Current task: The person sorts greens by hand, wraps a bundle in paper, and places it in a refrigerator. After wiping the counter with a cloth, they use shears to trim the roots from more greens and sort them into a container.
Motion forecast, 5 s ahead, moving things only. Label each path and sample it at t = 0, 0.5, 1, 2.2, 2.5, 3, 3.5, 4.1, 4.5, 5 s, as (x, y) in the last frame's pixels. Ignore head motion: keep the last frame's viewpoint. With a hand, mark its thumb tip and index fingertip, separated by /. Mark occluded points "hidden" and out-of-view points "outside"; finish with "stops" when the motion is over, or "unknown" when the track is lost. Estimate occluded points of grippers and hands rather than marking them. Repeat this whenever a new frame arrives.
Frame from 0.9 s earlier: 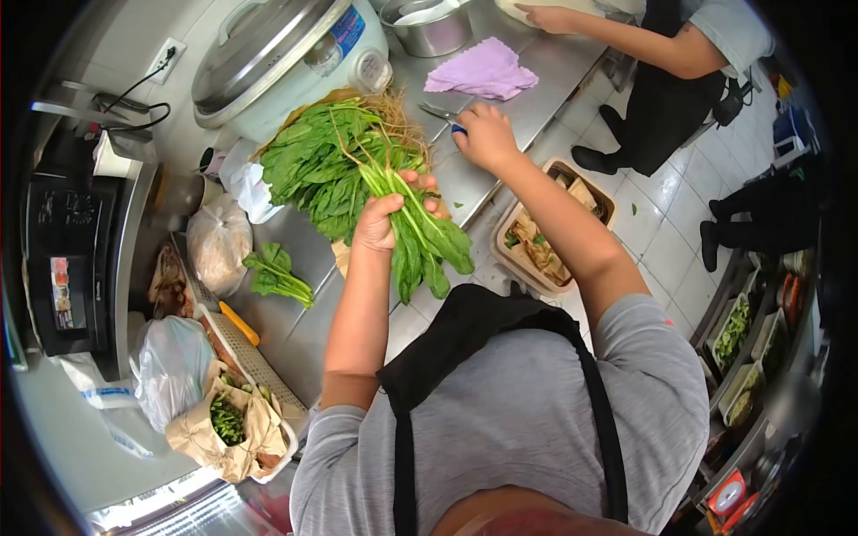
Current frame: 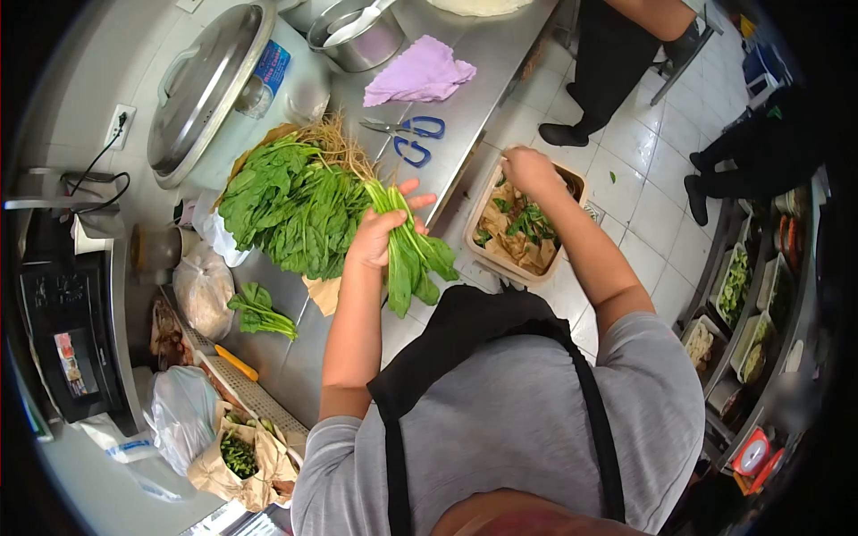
blue-handled shears: (406, 133) (470, 145) (570, 203) (409, 130) (402, 132) (413, 133) stops
bunch of leafy greens: (406, 247) (419, 245) (501, 227) (261, 310) stops
bunch of leafy greens: hidden hidden hidden hidden hidden hidden (348, 216) (358, 223) (342, 197) (331, 214)
left hand: (407, 214)/(415, 185) (429, 205)/(437, 194) (535, 198)/(539, 197) (301, 334)/(287, 306) (295, 341)/(283, 305) (321, 217)/(321, 207) (337, 235)/(334, 210) (335, 229)/(333, 207) (354, 210)/(298, 180) (335, 180)/(333, 169)
right hand: (503, 162)/(506, 154) (476, 159)/(482, 157) (565, 229)/(566, 221) (409, 142)/(425, 129) (399, 141)/(407, 131) (381, 200)/(370, 194) (378, 221)/(372, 202) (398, 178)/(382, 173) (376, 145)/(360, 145) (395, 127)/(394, 108)

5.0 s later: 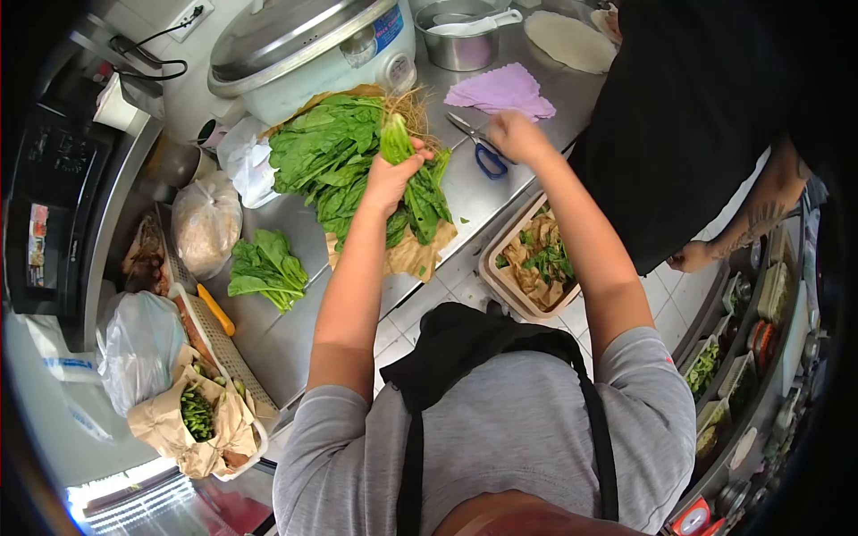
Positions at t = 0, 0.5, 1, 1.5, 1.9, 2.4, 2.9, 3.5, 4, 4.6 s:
blue-handled shears: (481, 145) (481, 145) (481, 145) (481, 145) (481, 145) (481, 145) (481, 145) (527, 155) (585, 271) (574, 280)
bunch of leafy greens: (414, 185) (444, 178) (505, 226) (541, 226) (523, 237) (550, 224) (539, 242) (491, 237) (546, 242) (538, 252)
left hand: (423, 156)/(423, 145) (437, 151)/(452, 124) (515, 205)/(528, 198) (549, 195)/(545, 193) (533, 234)/(537, 216) (542, 236)/(546, 189) (543, 237)/(552, 234) (501, 231)/(502, 227) (553, 234)/(556, 240) (551, 255)/(548, 260)
right hand: (488, 133)/(491, 115) (482, 149)/(488, 143) (588, 179)/(593, 181) (542, 205)/(543, 207) (619, 179)/(612, 184) (553, 212)/(551, 208) (551, 209)/(540, 192) (535, 167)/(546, 158) (600, 272)/(580, 274) (568, 282)/(574, 292)

